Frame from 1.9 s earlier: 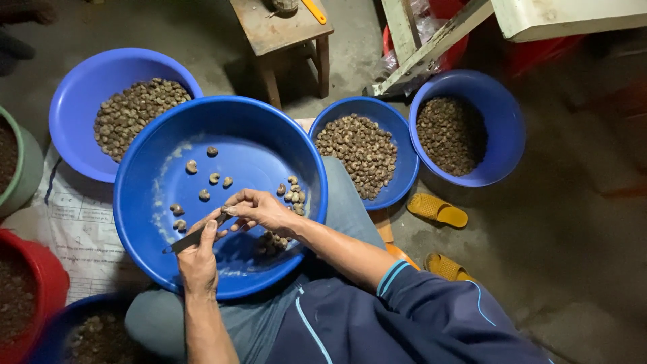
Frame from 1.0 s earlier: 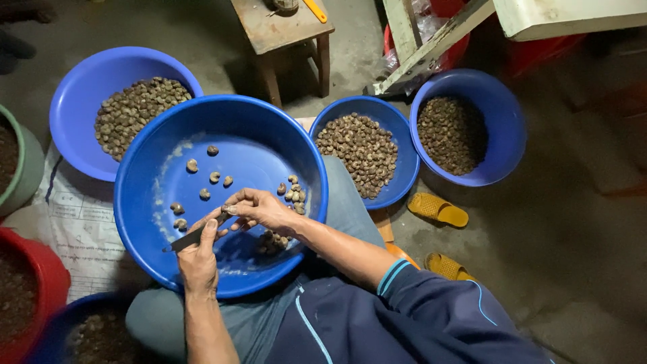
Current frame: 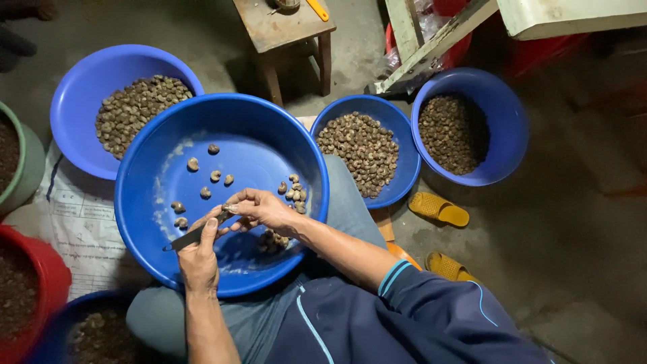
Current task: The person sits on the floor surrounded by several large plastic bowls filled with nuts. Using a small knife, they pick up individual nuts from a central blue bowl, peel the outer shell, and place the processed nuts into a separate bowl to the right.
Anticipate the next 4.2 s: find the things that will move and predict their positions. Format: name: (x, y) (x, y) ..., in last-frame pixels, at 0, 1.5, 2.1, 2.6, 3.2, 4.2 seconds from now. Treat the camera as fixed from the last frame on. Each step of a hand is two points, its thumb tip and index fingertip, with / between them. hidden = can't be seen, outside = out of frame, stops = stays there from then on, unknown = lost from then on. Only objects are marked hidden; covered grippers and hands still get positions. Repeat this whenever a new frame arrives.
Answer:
small dark knife: (196, 235) (196, 235) (195, 234) (195, 234) (191, 234) (173, 245)
left hand: (213, 222)/(215, 212) (214, 220)/(216, 212) (213, 222)/(215, 213) (211, 221)/(214, 212) (206, 220)/(209, 211) (189, 225)/(195, 222)
right hand: (233, 208)/(232, 203) (233, 208)/(231, 204) (234, 207)/(233, 203) (234, 209)/(231, 204) (232, 215)/(226, 207) (292, 170)/(293, 160)

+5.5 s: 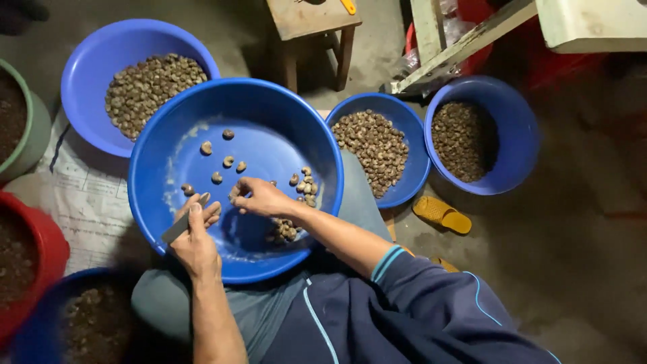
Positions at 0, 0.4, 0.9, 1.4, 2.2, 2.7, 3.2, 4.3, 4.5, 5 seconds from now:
small dark knife: (183, 221) (200, 220) (199, 220) (199, 225) (198, 223) stops
cashew nut: (236, 200) (233, 198) (233, 197) (232, 197) (235, 199) (238, 200) (240, 200) (238, 202) (261, 185) hidden
left hand: (193, 208)/(194, 199) (218, 202)/(219, 194) (214, 206)/(219, 196) (215, 208)/(219, 197) (214, 208)/(217, 198) (217, 210)/(221, 199) stops
right hand: (233, 201)/(237, 198) (234, 198)/(231, 190) (233, 199)/(229, 189) (233, 202)/(232, 190) (234, 207)/(238, 197) (235, 209)/(240, 198) (235, 211)/(241, 200) (235, 214)/(242, 203) (255, 196)/(262, 185) (361, 150)/(369, 139)

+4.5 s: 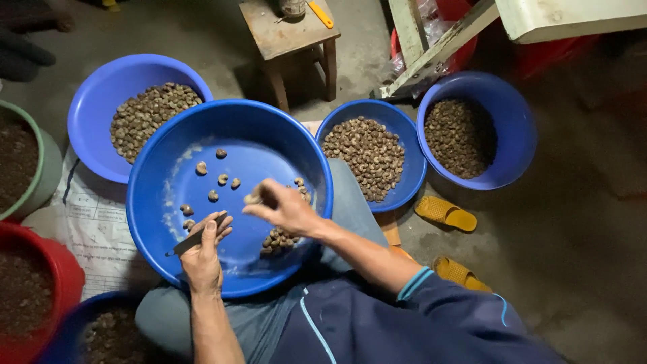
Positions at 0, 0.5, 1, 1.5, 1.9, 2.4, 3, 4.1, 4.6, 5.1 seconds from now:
left hand: (212, 224)/(215, 215) (215, 223)/(219, 216) (199, 225)/(202, 217) (198, 224)/(202, 216) (202, 223)/(206, 215) (203, 224)/(207, 217) (217, 222)/(220, 216) stops
right hand: (246, 210)/(253, 198) (350, 157)/(357, 145) (249, 226)/(239, 224) (265, 244)/(262, 245) (261, 249)/(263, 251) (261, 258)/(262, 254) (237, 215)/(236, 209) (233, 222)/(235, 211) stops

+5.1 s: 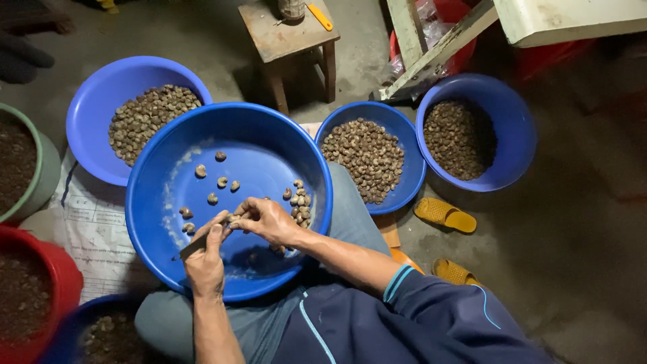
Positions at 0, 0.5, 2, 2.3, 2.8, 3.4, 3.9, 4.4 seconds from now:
small dark knife: (200, 242) (202, 241) (197, 241) (188, 243) stops
cashew nut: (233, 219) (234, 220) (364, 155) hidden hidden hidden hidden hidden
left hand: (216, 226)/(220, 219) (221, 225)/(225, 218) (214, 224)/(220, 220) (205, 227)/(209, 222) (202, 228)/(206, 221) (207, 223)/(209, 215) stops
right hand: (235, 225)/(237, 216) (238, 226)/(240, 218) (362, 155)/(369, 153) (341, 151)/(341, 146) (269, 192)/(258, 189) (223, 222)/(224, 214) stops

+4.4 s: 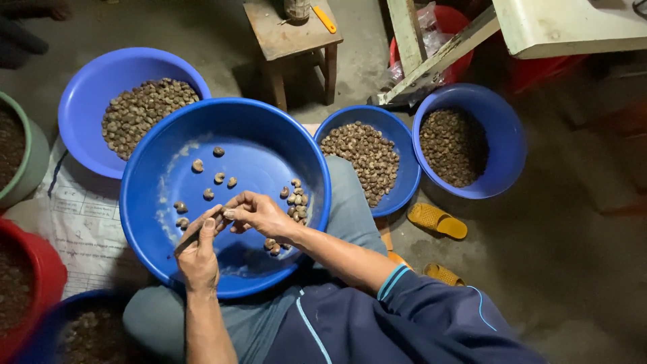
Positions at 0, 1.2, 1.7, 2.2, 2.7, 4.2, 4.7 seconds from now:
small dark knife: (195, 236) (195, 238) (193, 237) (194, 237) (183, 247) (158, 256) (174, 245)
cashew nut: (225, 212) (227, 214) (227, 214) (229, 214) (276, 182) hidden hidden
handful of cashew nuts: (215, 174) (215, 174) (215, 174) (215, 174) (215, 174) (201, 178) (220, 193)
left hand: (210, 220)/(214, 210) (213, 224)/(215, 215) (210, 224)/(214, 213) (210, 222)/(215, 213) (201, 230)/(207, 226) (173, 230)/(176, 222) (188, 227)/(192, 218)
right hand: (227, 213)/(227, 207) (232, 215)/(231, 207) (233, 214)/(232, 208) (233, 214)/(232, 208) (280, 183)/(278, 177) (193, 194)/(182, 165) (236, 232)/(236, 230)

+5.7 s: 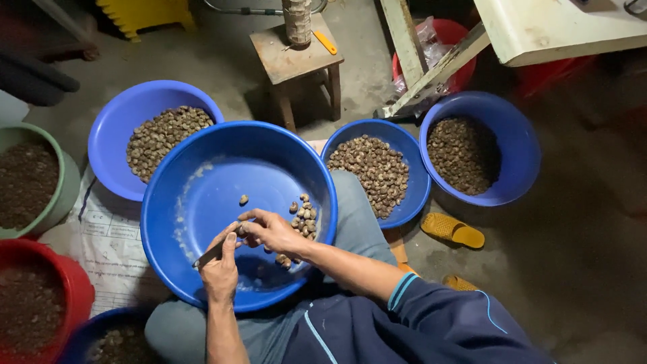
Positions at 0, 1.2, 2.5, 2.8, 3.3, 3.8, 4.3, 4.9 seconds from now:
right hand: (243, 225)/(240, 222) (253, 239)/(241, 225) (253, 234)/(246, 230) stops

